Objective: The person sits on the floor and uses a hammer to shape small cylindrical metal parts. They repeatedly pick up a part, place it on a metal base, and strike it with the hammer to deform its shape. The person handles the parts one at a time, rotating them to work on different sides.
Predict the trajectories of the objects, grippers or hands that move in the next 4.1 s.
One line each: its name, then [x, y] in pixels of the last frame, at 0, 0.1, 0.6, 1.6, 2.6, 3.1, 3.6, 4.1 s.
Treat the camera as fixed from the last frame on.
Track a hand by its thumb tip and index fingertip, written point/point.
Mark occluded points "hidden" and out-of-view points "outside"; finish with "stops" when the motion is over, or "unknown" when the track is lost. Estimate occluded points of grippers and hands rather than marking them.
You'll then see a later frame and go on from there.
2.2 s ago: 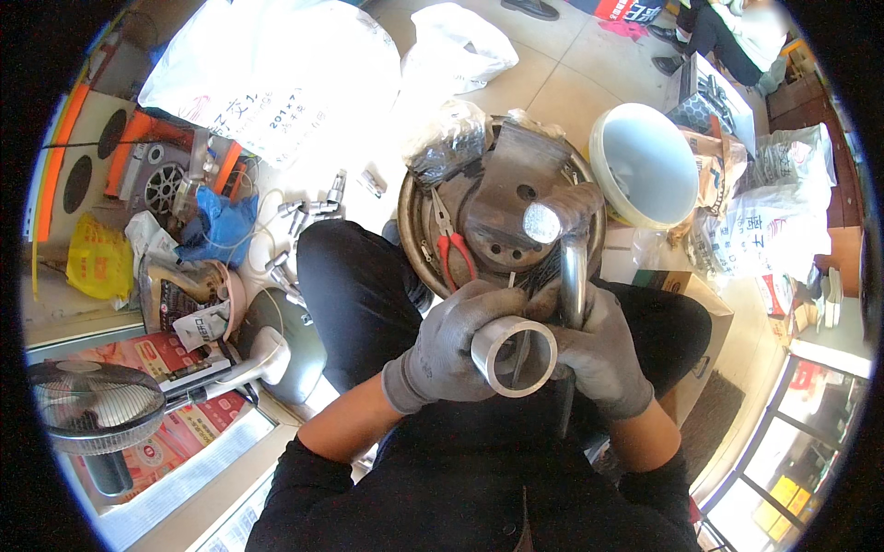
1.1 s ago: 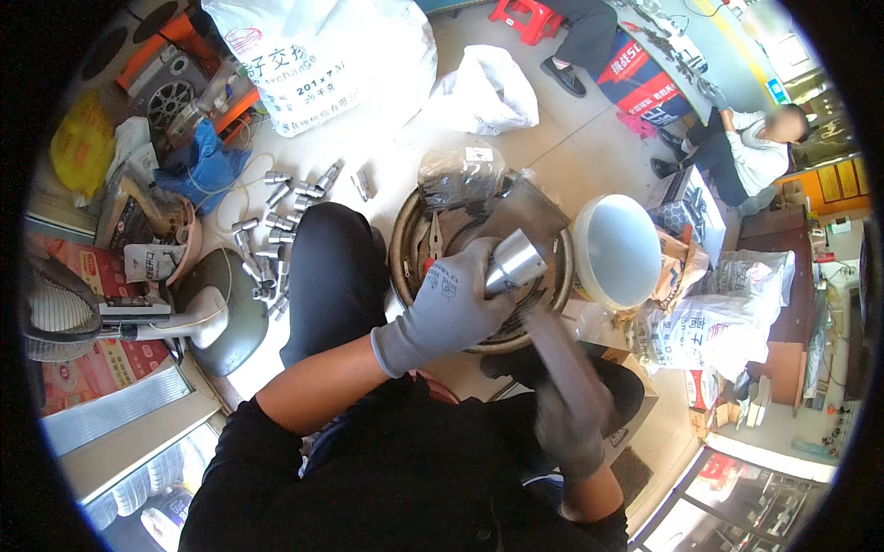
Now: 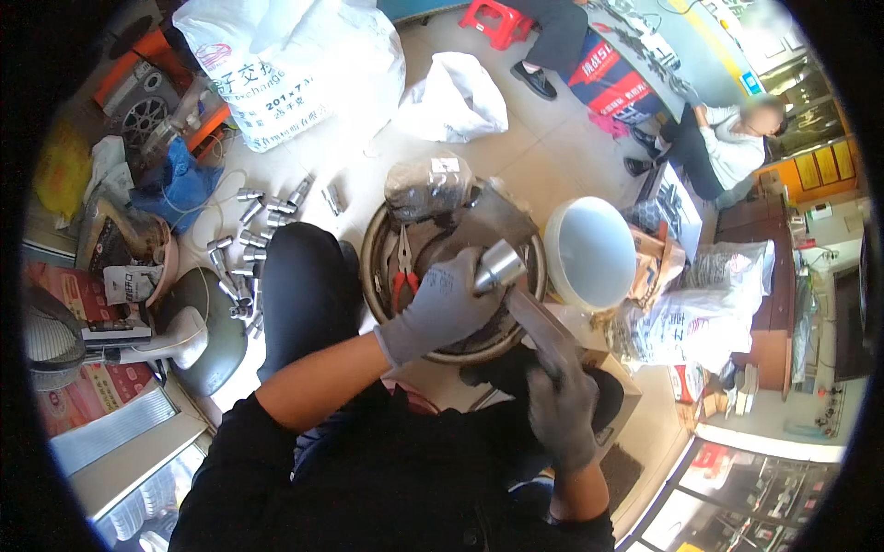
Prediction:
steel-handled hammer: [552, 356] [585, 410] [588, 388] [524, 337] [534, 334] [568, 370] [578, 293] [592, 337]
chrome cylindrical socket: [495, 269] [502, 268] [502, 271] [500, 270] [512, 263] [509, 267] [521, 290] [499, 261]
left hand: [499, 281]/[486, 257] [503, 290]/[489, 263] [506, 295]/[493, 251] [504, 297]/[496, 247] [507, 294]/[495, 239] [506, 295]/[498, 242] [522, 321]/[517, 263] [479, 235]/[512, 256]
right hand: [533, 376]/[531, 348] [534, 370]/[535, 349] [550, 381]/[548, 346] [516, 360]/[531, 337] [532, 349]/[532, 319] [529, 353]/[536, 328] [548, 302]/[557, 272] [580, 335]/[568, 327]

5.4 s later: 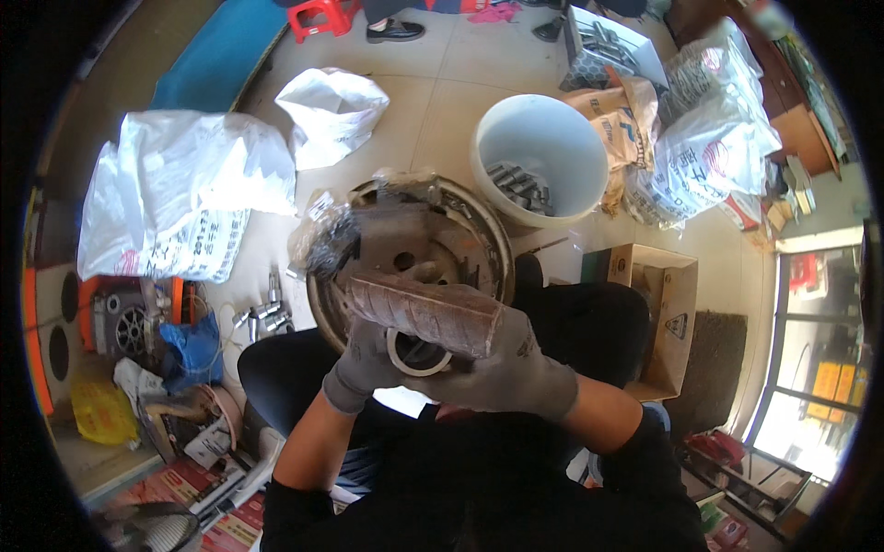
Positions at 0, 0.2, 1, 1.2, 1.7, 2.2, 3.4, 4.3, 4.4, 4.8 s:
steel-handled hammer: [439, 334] [515, 272] [617, 278] [614, 255] [612, 209] hidden [601, 249] [608, 269] [612, 268] [622, 287]
chrome cylindrical socket: [418, 351] [449, 295] hidden hidden hidden hidden hidden hidden hidden hidden
thin metal pin punch: hidden hidden hidden hidden hidden hidden hidden [278, 305] [288, 295] [343, 326]
left hand: [446, 366]/[434, 298] [450, 327]/[436, 264] [514, 196]/[509, 167] [315, 262]/[295, 239] [284, 370]/[278, 371] [255, 335]/[240, 326] [264, 360]/[260, 359] [271, 321]/[269, 318] [276, 310]/[273, 311] [347, 342]/[345, 331]
right hand: [411, 392]/[412, 299] [442, 339]/[461, 261] [623, 214]/[599, 195] [612, 199]/[584, 184] [615, 193]/[584, 199] [665, 204]/[651, 216] [606, 224]/[582, 235] [613, 253]/[585, 250] [620, 254]/[589, 248] [635, 271]/[595, 257]

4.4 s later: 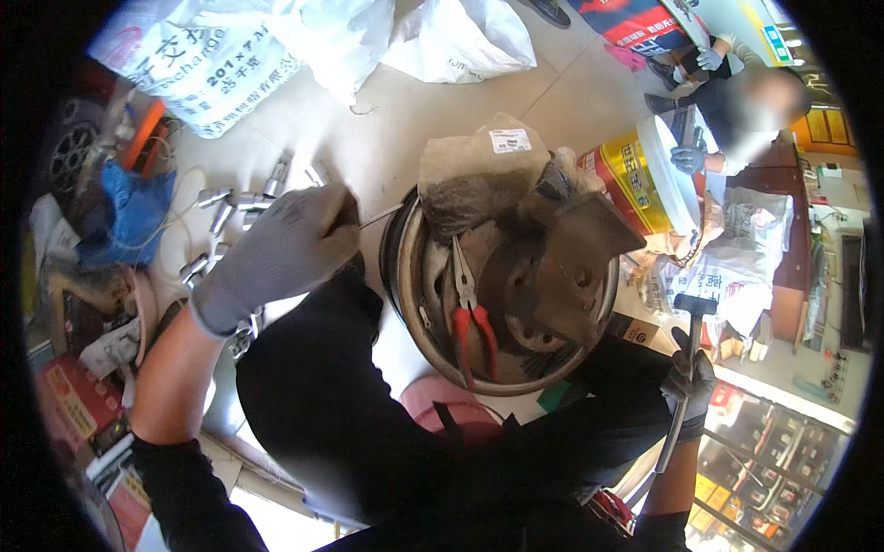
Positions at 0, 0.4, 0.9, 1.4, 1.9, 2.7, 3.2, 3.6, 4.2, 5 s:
steel-handled hammer: [691, 356] [690, 372] [687, 377] [686, 366] [682, 377] [683, 357] [623, 351] [584, 340] [565, 340] [574, 341]
chrome cylindrical socket: hidden hidden hidden hidden hidden hidden [207, 358] [546, 241] [548, 233] [567, 245]
thin metal pin punch: [378, 218] [414, 292] [457, 264] hidden hidden hidden hidden hidden hidden hidden
left hand: [346, 232]/[333, 228] [415, 316]/[409, 298] [464, 306]/[457, 260] [549, 323]/[542, 252] [212, 286]/[224, 278] [321, 372]/[299, 366] [201, 355]/[179, 319] [581, 215]/[540, 196] [569, 208]/[523, 180] [581, 226]/[550, 185]
right hand: [705, 350]/[676, 331] [706, 366]/[682, 341] [704, 363]/[687, 339] [702, 354]/[684, 332] [708, 343]/[687, 321] [697, 339]/[680, 323] [614, 334]/[611, 335] [570, 325]/[567, 329] [556, 331]/[564, 333] [569, 329]/[570, 328]

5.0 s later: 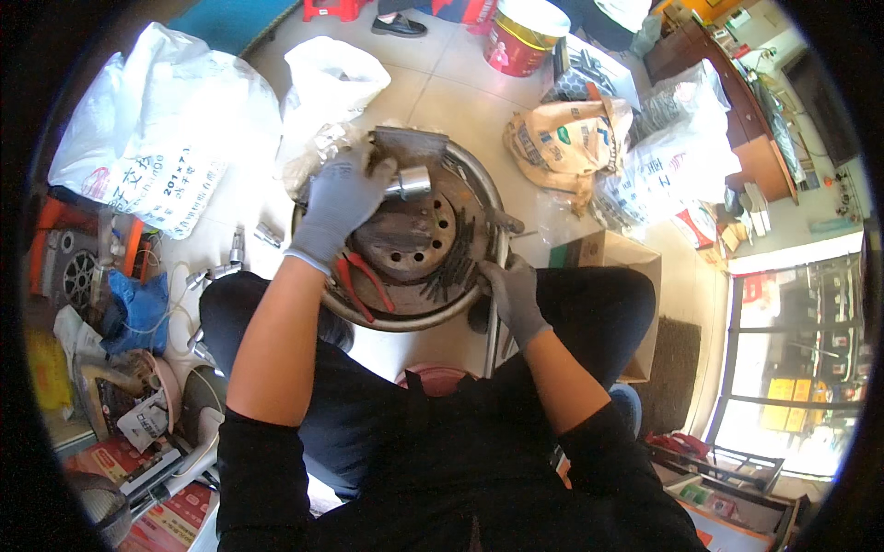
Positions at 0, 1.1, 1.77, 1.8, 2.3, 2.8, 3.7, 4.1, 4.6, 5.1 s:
steel-handled hammer: [499, 273] [495, 263] [515, 261] [517, 257] [490, 171] [470, 161] [542, 207] [532, 178] [521, 154] [495, 183]
chrome cylindrical socket: [403, 184] [412, 178] [416, 178] [416, 177] [417, 185] [423, 187] [410, 195] [418, 197] [423, 191] [426, 186]
left hand: [394, 162]/[371, 150] [414, 196]/[416, 155] [418, 201]/[419, 155] [417, 200]/[419, 155] [423, 200]/[425, 167] [434, 185]/[432, 169] [417, 182]/[413, 174] [427, 192]/[426, 180] [434, 190]/[433, 181] [436, 188]/[433, 175]
right hand: [485, 263]/[491, 264] [481, 252]/[499, 257] [510, 235]/[499, 246] [510, 232]/[499, 243] [468, 165]/[469, 169] [444, 160]/[460, 162] [530, 185]/[522, 197] [534, 188]/[518, 182] [518, 157]/[507, 141] [506, 150]/[500, 135]

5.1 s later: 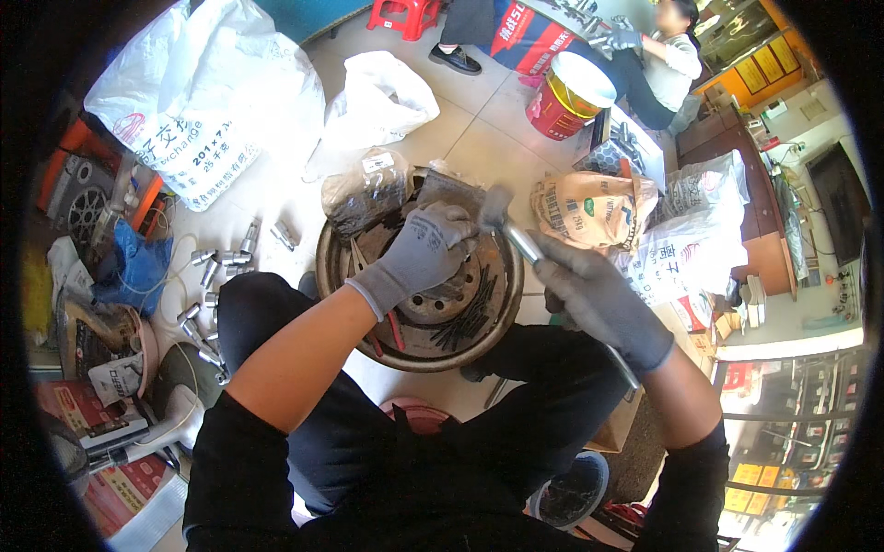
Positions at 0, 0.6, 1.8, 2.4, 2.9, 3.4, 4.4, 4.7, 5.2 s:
steel-handled hammer: [539, 262] [602, 257] [548, 261] [774, 217] [679, 233] [529, 286] [535, 240] [497, 215] [504, 222]
chrome cylindrical socket: [461, 237] [456, 242] [447, 242] [452, 240] [456, 241] [456, 242] [453, 240] [437, 231] [442, 236]
left hand: [471, 243]/[470, 229] [466, 254]/[467, 228] [446, 260]/[460, 226] [447, 260]/[461, 226] [449, 259]/[463, 226] [452, 262]/[464, 225] [451, 257]/[463, 220] [374, 202]/[378, 184] [375, 241]/[372, 235]
right hand: [560, 238]/[551, 215] [612, 260]/[586, 255] [554, 264]/[541, 245] [731, 245]/[700, 261] [628, 259]/[604, 269] [556, 270]/[548, 279] [517, 250]/[517, 247] [475, 228]/[480, 227] [477, 237]/[480, 228]

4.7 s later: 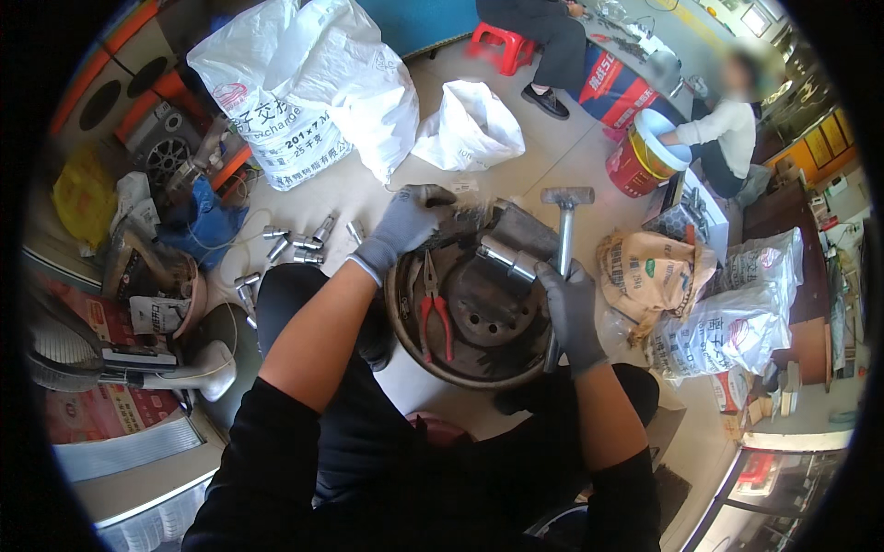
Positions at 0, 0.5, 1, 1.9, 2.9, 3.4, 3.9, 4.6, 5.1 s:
steel-handled hammer: [564, 255] [568, 263] [563, 263] [556, 265] [550, 270] [553, 270] [580, 275] [628, 267] [590, 277]
chrome cylindrical socket: [507, 259] [510, 264] [509, 264] [505, 267] [509, 274] [513, 275] [519, 278] stops
left hand: [455, 221]/[461, 205] [446, 257]/[445, 252] [450, 257]/[447, 249] [461, 238]/[465, 226] [499, 260]/[508, 258] [501, 264]/[506, 255] [508, 272]/[515, 258] [510, 273]/[517, 261] [509, 277]/[519, 241]
right hand: [542, 263]/[546, 263] [541, 272]/[546, 264] [538, 274]/[542, 265] [532, 284]/[536, 275] [528, 291]/[532, 282] [529, 286]/[532, 280] [564, 291]/[565, 291] [603, 293]/[610, 252] [594, 300]/[601, 258]

